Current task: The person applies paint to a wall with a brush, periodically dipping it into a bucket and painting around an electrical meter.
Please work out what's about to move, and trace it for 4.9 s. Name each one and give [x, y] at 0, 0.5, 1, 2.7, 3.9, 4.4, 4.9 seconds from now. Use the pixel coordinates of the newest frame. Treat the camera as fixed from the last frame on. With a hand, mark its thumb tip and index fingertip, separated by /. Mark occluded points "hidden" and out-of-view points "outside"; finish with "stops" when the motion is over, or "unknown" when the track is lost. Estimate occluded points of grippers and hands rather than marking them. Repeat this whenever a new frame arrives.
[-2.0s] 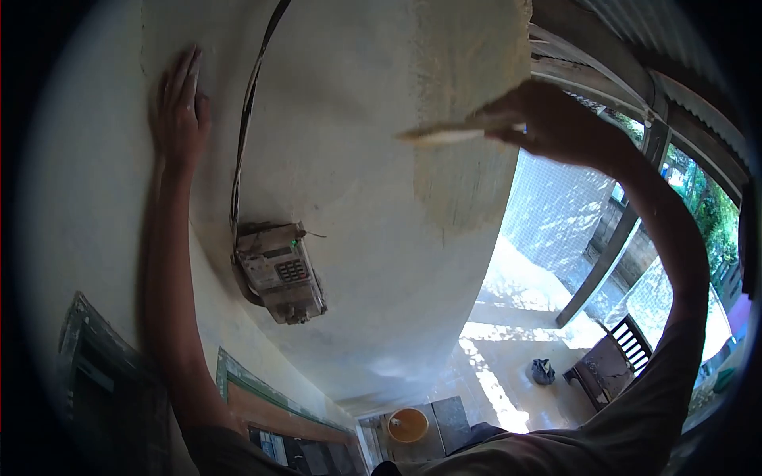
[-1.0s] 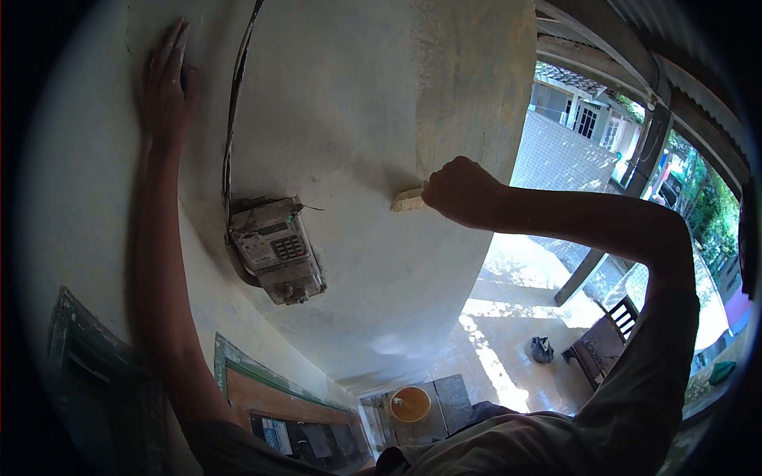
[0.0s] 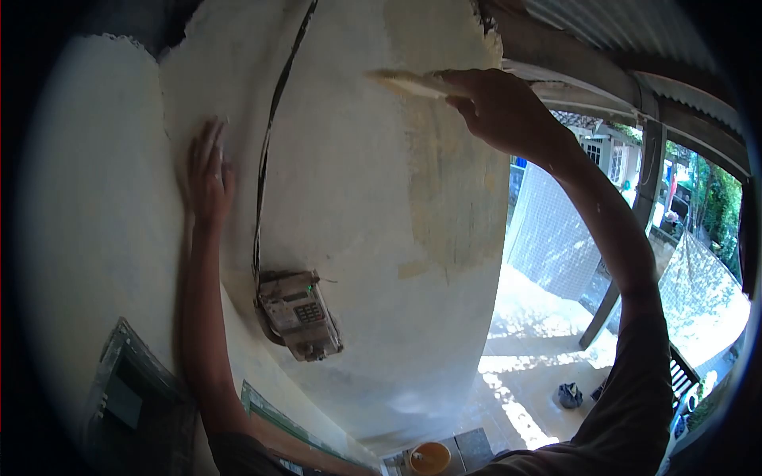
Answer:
wide paint brush with pale handle: [412, 83] [391, 42] [374, 13] hidden [423, 184] hidden hidden
right hand: [452, 101]/[447, 91] outside [400, 27]/[401, 10] [416, 45]/[417, 35] [451, 173]/[438, 162] outside [389, 7]/outside

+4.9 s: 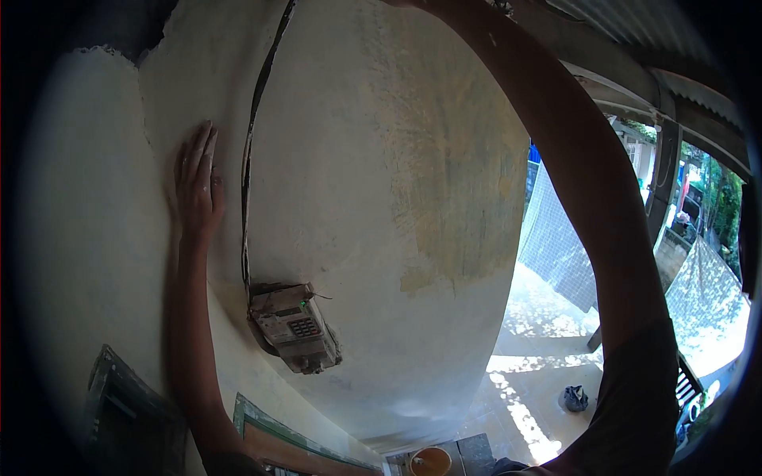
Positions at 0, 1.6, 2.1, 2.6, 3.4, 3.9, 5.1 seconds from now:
wide paint brush with pale handle: hidden [399, 10] [441, 101] [466, 300] hidden hidden [451, 163]
right hand: outside [433, 16]/[444, 21] [463, 148]/[453, 123] [484, 316]/[483, 307] outside outside [478, 154]/[471, 141]

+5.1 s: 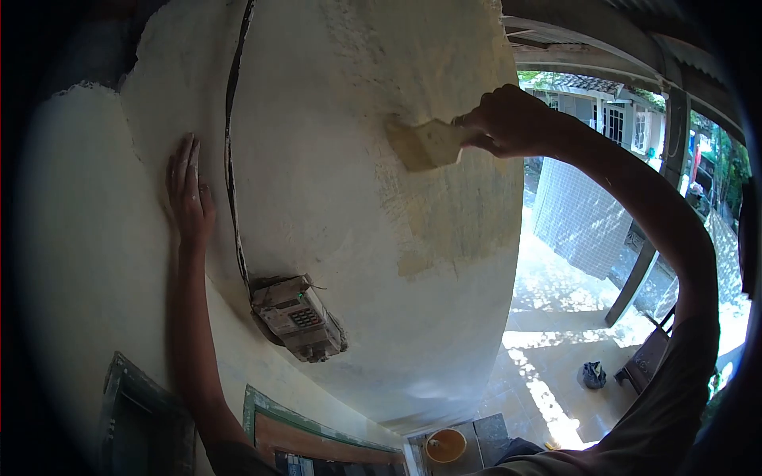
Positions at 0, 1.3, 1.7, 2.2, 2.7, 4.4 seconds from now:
wide paint brush with pale handle: [433, 143] [420, 79] [444, 190] outside [362, 24] hidden
right hand: [461, 130]/[454, 117] [450, 90]/[451, 75] [471, 211]/[475, 187] outside [391, 64]/[394, 49] unknown

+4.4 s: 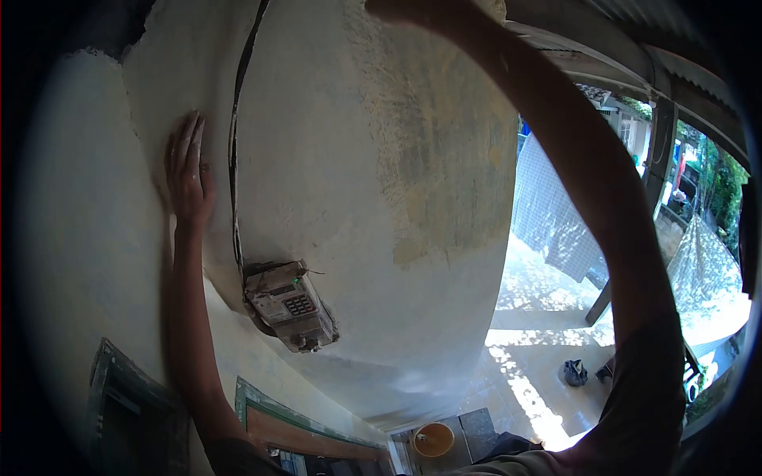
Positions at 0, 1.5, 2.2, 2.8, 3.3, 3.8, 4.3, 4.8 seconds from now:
wide paint brush with pale handle: hidden hidden [454, 289] hidden hidden [452, 297] [397, 121] [396, 133]

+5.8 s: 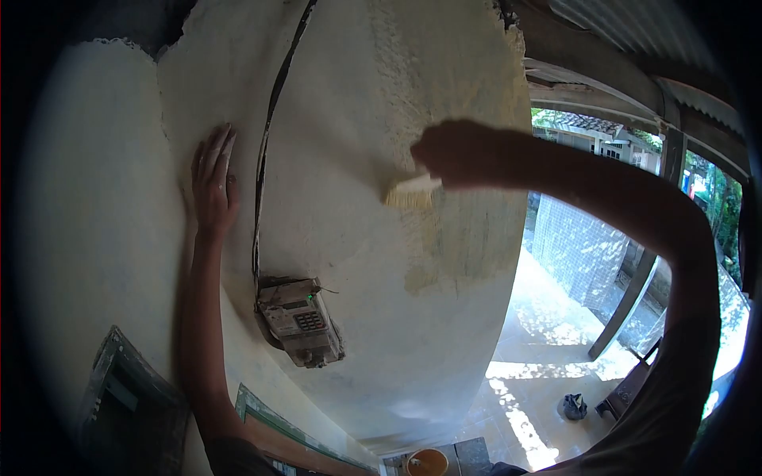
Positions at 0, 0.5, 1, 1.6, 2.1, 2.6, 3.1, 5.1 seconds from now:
wide paint brush with pale handle: [414, 189] hidden hidden [468, 137] [471, 321] [446, 59] hidden [407, 55]

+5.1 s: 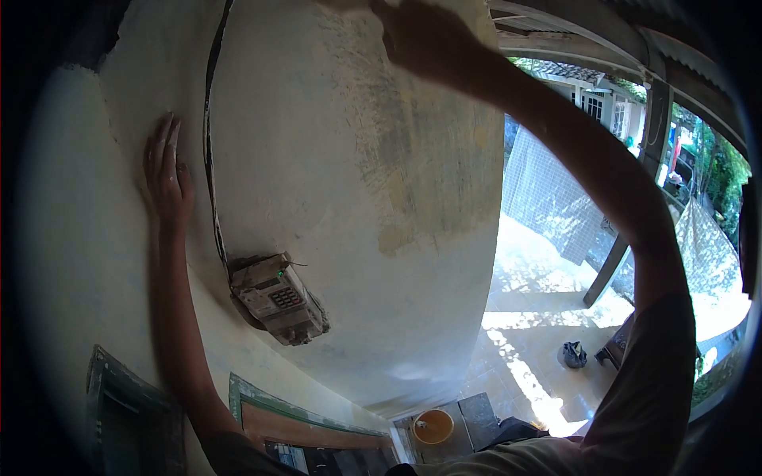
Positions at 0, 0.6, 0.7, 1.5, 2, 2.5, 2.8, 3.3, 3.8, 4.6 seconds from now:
wide paint brush with pale handle: [348, 4] [464, 276] [477, 256] [480, 239] [481, 229] [449, 399] [439, 402] [435, 415] [430, 417] [427, 420]
right hand: [391, 43]/[385, 18] [490, 292]/[482, 286] [501, 269]/[493, 260] unknown

